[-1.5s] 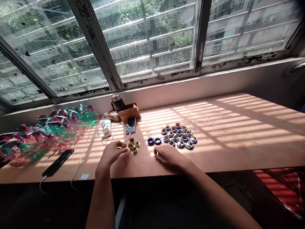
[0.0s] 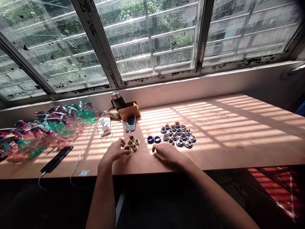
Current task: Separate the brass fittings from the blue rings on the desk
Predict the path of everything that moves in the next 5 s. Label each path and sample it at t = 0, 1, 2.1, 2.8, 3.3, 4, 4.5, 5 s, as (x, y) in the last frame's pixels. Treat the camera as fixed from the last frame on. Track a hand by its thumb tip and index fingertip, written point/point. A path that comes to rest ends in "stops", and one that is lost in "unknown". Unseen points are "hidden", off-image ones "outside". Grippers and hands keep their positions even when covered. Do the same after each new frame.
brass fitting: (171, 141) (166, 146) (160, 137) (159, 137) (154, 137) (157, 139) stops
blue plastic ring: (171, 144) (166, 149) (157, 137) (156, 137) (152, 137) (155, 139) stops
left hand: (130, 152)/(125, 146) (158, 143)/(155, 148) (157, 140)/(157, 136) (158, 141)/(157, 135) (156, 140)/(155, 133) (157, 144)/(160, 136) stops
right hand: (155, 154)/(154, 153) (166, 149)/(167, 144) (160, 142)/(159, 135) (159, 142)/(157, 135) (158, 144)/(157, 140) (159, 145)/(157, 143) (159, 147)/(157, 147) (159, 146)/(156, 145)

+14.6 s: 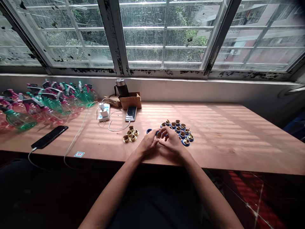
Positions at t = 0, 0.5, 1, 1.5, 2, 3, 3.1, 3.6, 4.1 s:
brass fitting: (159, 135) (159, 132) (160, 133) (160, 132) (160, 133) (160, 133) (164, 129) (169, 128) (168, 128)
blue plastic ring: (157, 134) (157, 132) (157, 133) (158, 132) (157, 132) (153, 132) (146, 126) (153, 131) (156, 131)
left hand: (160, 138)/(162, 130) (159, 137)/(161, 129) (160, 138)/(163, 130) (159, 137)/(160, 131) (158, 137)/(159, 130) (154, 133)/(154, 128) (149, 129)/(149, 125) (157, 133)/(155, 126) (157, 134)/(158, 128)
right hand: (158, 140)/(160, 134) (159, 136)/(160, 131) (159, 136)/(162, 132) (159, 136)/(162, 133) (159, 136)/(163, 133) (162, 134)/(164, 131) (164, 131)/(167, 129) (168, 127)/(172, 126) (167, 127)/(171, 126)

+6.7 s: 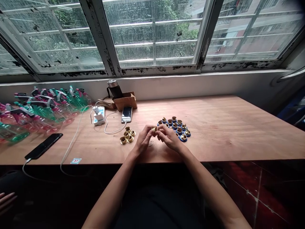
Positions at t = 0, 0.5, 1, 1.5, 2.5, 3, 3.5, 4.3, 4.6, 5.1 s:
brass fitting: (155, 129) (158, 131) (155, 130) (131, 128) (128, 143) stops
brass fitting with blue ring: hidden hidden hidden (176, 136) (176, 136) (176, 136) (176, 135) (159, 132) (158, 128) (157, 129)
left hand: (154, 131)/(156, 130) (158, 133)/(158, 132) (155, 133)/(156, 126) (134, 131)/(131, 126) (131, 144)/(124, 144) (127, 130)/(118, 132) (134, 124)/(130, 126) (160, 133)/(161, 136) (157, 130)/(160, 129) (155, 127)/(159, 127)
right hand: (157, 133)/(158, 134) (160, 133)/(163, 136) (161, 133)/(162, 136) (154, 142)/(155, 143) (154, 146)/(154, 144) (155, 145)/(153, 144) (175, 136)/(175, 133) (161, 133)/(160, 134) (161, 130)/(159, 123) (159, 132)/(159, 127)

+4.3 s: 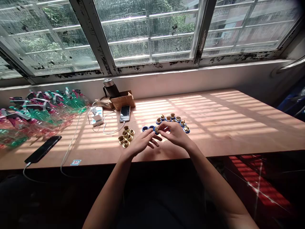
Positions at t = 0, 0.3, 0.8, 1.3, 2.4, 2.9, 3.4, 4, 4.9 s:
brass fitting with blue ring: (157, 130) (155, 126) (155, 127) (153, 128) (150, 130) (153, 129) (154, 129) (156, 129) (152, 129)
left hand: (157, 132)/(160, 134) (155, 128)/(158, 127) (153, 125)/(157, 126) (155, 129)/(158, 125) (153, 133)/(154, 127) (153, 131)/(157, 126) (154, 135)/(158, 125) (154, 132)/(158, 126) (152, 133)/(155, 126)
right hand: (159, 131)/(158, 132) (158, 128)/(157, 121) (157, 130)/(156, 125) (153, 135)/(156, 135) (154, 135)/(151, 133) (154, 131)/(152, 133) (153, 132)/(154, 133) (154, 132)/(154, 131) (154, 133)/(154, 128)

